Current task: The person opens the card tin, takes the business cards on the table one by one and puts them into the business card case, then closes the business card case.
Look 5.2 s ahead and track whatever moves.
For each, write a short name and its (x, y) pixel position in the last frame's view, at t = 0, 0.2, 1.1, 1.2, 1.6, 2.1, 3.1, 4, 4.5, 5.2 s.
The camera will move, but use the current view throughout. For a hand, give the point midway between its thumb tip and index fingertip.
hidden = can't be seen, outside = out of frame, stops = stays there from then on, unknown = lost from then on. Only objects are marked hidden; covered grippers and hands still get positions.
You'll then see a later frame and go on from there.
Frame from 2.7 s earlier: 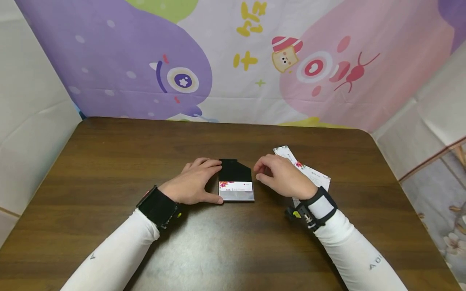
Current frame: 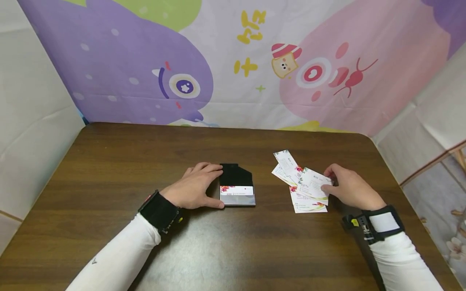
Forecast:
white business card with green leaves: (315, 183) (314, 183) (303, 172) (300, 171) (289, 166) (270, 163) (239, 175) (237, 188) (236, 192) (236, 193)
right hand: (316, 181) (318, 178) (309, 166) (306, 165) (295, 159) (279, 157) (246, 165) (242, 177) (242, 183) (242, 184)

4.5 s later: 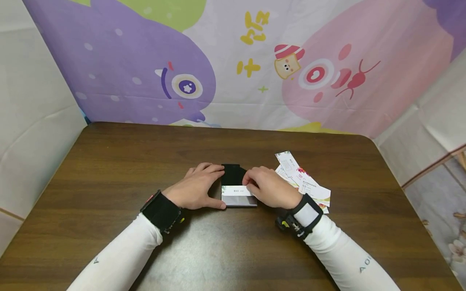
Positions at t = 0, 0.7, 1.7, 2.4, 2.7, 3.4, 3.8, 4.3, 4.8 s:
right hand: (244, 184) (244, 185) (267, 178) (290, 177) (299, 179) (313, 187) (314, 192) (315, 192) (318, 186)

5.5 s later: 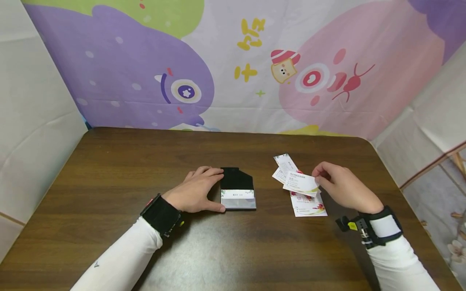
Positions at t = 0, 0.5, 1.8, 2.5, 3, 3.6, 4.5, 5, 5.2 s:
white business card with yellow swoosh: (301, 184) (289, 178) (246, 177) (237, 183) (238, 188) (238, 191) (236, 195) stops
right hand: (308, 178) (296, 172) (254, 168) (245, 172) (244, 176) (244, 180) (243, 186) (245, 186) (249, 184)

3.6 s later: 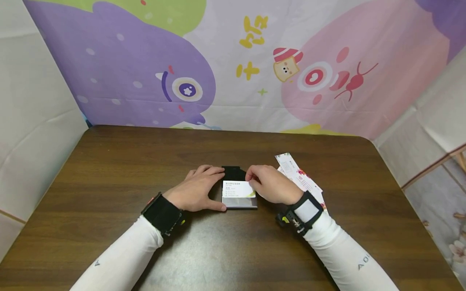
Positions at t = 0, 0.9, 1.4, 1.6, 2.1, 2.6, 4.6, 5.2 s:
white business card with red flowers: (307, 183) (307, 183) (307, 183) (307, 183) hidden hidden (304, 182) (294, 177)
right hand: (246, 179) (244, 186) (246, 185) (250, 183) (265, 182) (281, 181) (307, 182) (300, 172)

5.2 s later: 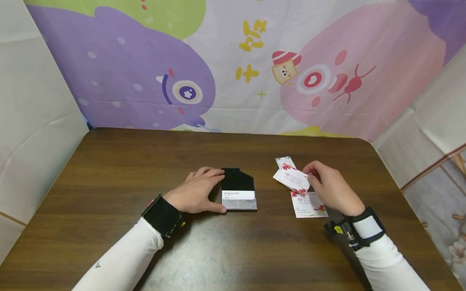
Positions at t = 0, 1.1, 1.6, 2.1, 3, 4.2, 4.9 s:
white business card with red flowers: (293, 179) (264, 173) (249, 175) (239, 183) (238, 193) stops
right hand: (300, 173) (272, 166) (257, 167) (246, 173) (244, 182) (246, 185) (264, 176)

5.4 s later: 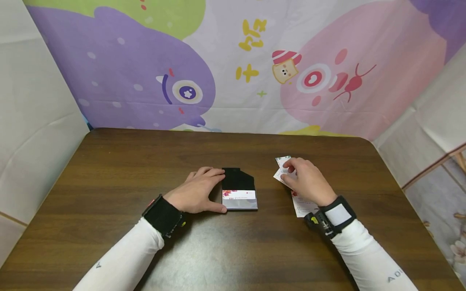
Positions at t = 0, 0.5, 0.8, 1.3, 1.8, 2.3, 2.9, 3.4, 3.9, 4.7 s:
white business card with green leaves: (284, 163) (288, 168) (288, 169) (289, 168) (290, 167) (287, 167) (282, 164) (275, 165) (263, 167) (246, 173)
right hand: (278, 171) (286, 170) (287, 171) (288, 172) (290, 170) (293, 164) (290, 160) (283, 160) (272, 161) (255, 165)

